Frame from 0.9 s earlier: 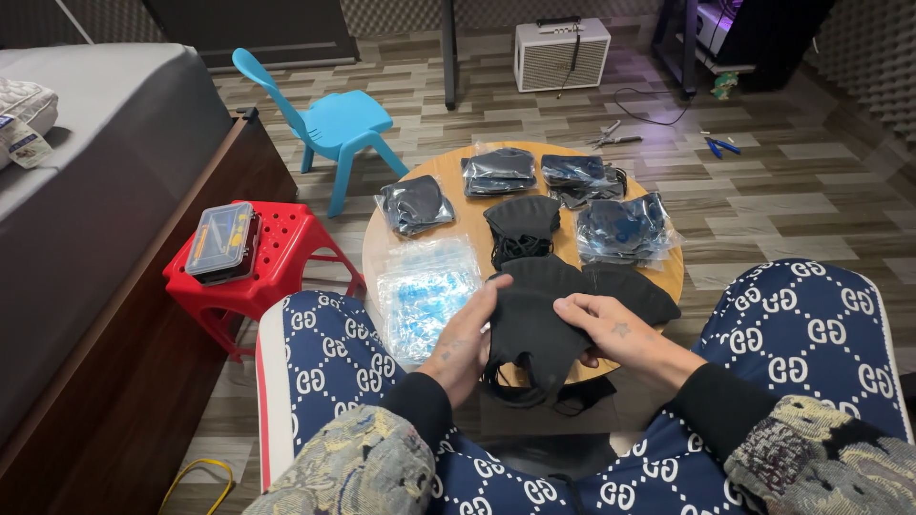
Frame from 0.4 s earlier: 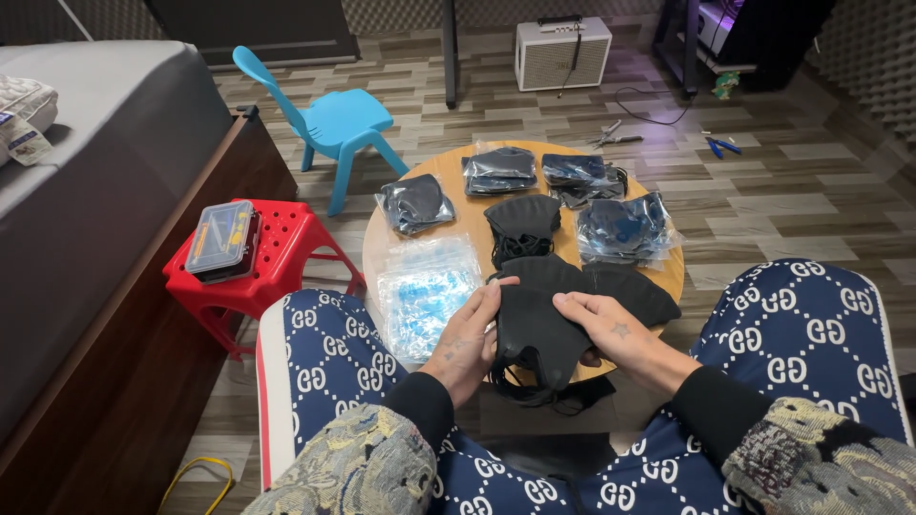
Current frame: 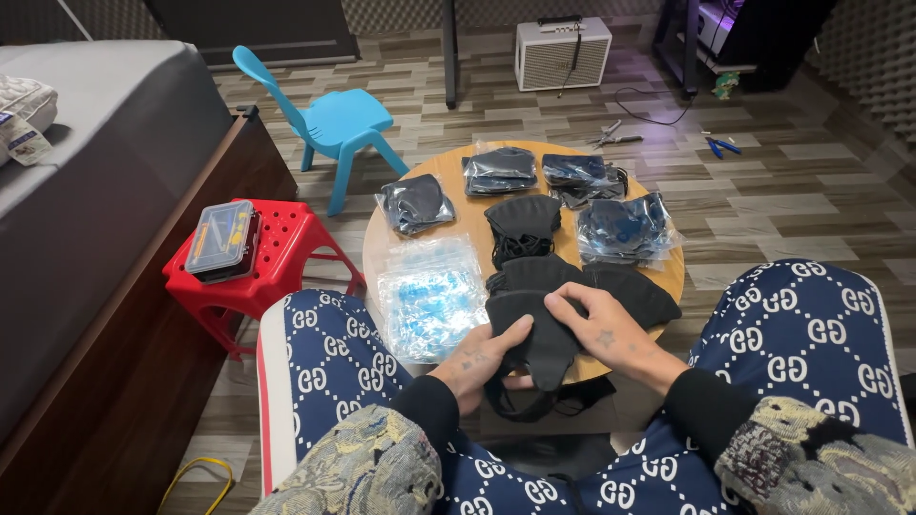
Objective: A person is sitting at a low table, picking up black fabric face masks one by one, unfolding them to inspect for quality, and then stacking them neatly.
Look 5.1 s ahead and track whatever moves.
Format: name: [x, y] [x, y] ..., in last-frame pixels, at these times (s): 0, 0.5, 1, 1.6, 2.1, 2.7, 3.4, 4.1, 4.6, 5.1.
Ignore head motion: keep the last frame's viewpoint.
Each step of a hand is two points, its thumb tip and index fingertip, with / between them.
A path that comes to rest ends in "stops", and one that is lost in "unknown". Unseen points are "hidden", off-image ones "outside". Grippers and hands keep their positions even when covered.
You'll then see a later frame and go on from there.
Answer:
stack of black fabric masks: [532, 335] [503, 325] [502, 324] [494, 312] [499, 328] [518, 334] [539, 341] [540, 338] [531, 337] [503, 328]
black fabric mask: [541, 273] [538, 280] [545, 283] [582, 290] [539, 329] [544, 325] [544, 332] hidden hidden hidden
left hand: [535, 317]/[536, 335] [492, 309]/[476, 317] [492, 308]/[474, 314] [484, 295]/[467, 306] [517, 300]/[509, 306] [527, 289]/[527, 312] [520, 284]/[526, 305] [493, 276]/[521, 278] [531, 314]/[530, 327] [492, 310]/[483, 319]
right hand: [547, 295]/[544, 316] [556, 301]/[568, 277] [569, 295]/[584, 275] [617, 275]/[616, 265] [573, 317]/[574, 315] [571, 315]/[568, 333] [560, 301]/[560, 329] [553, 300]/[557, 334] [536, 303]/[540, 322] [555, 305]/[570, 268]

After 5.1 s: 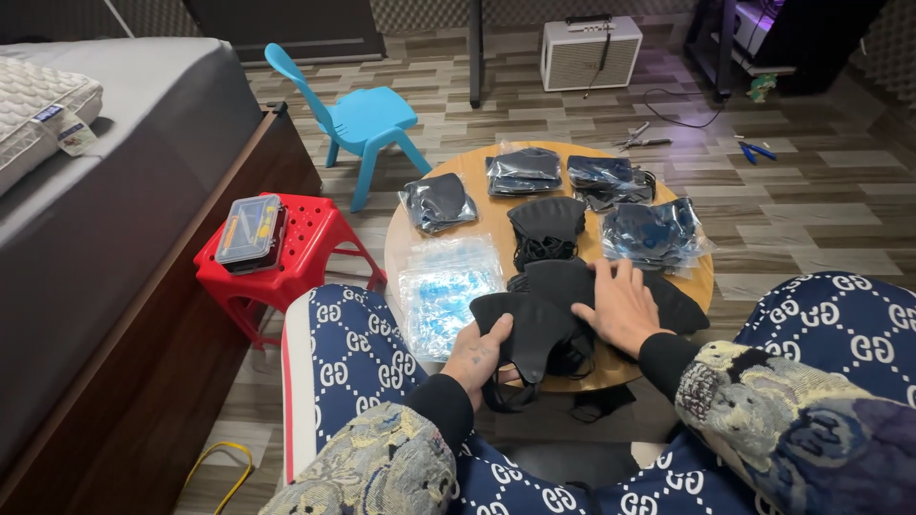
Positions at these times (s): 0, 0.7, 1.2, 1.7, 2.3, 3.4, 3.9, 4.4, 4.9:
stack of black fabric masks: [522, 329] [523, 329] [522, 324] [515, 318] [526, 334] [561, 343] [562, 342] stops
black fabric mask: [558, 282] [565, 284] [577, 291] [588, 325] [560, 339] [572, 338] hidden hidden hidden
left hand: [512, 311]/[502, 320] [516, 312]/[502, 320] [512, 306]/[502, 315] [514, 299]/[504, 307] [546, 304]/[543, 314] [527, 285]/[539, 290] [520, 287]/[537, 283] [513, 278]/[535, 276] [512, 276]/[537, 271]
right hand: [577, 308]/[593, 271] [581, 306]/[606, 270] [602, 278]/[600, 264] [615, 306]/[605, 301] [586, 320]/[589, 312] [582, 304]/[581, 335] [578, 299]/[574, 335] [575, 298]/[564, 331] [576, 295]/[561, 325]

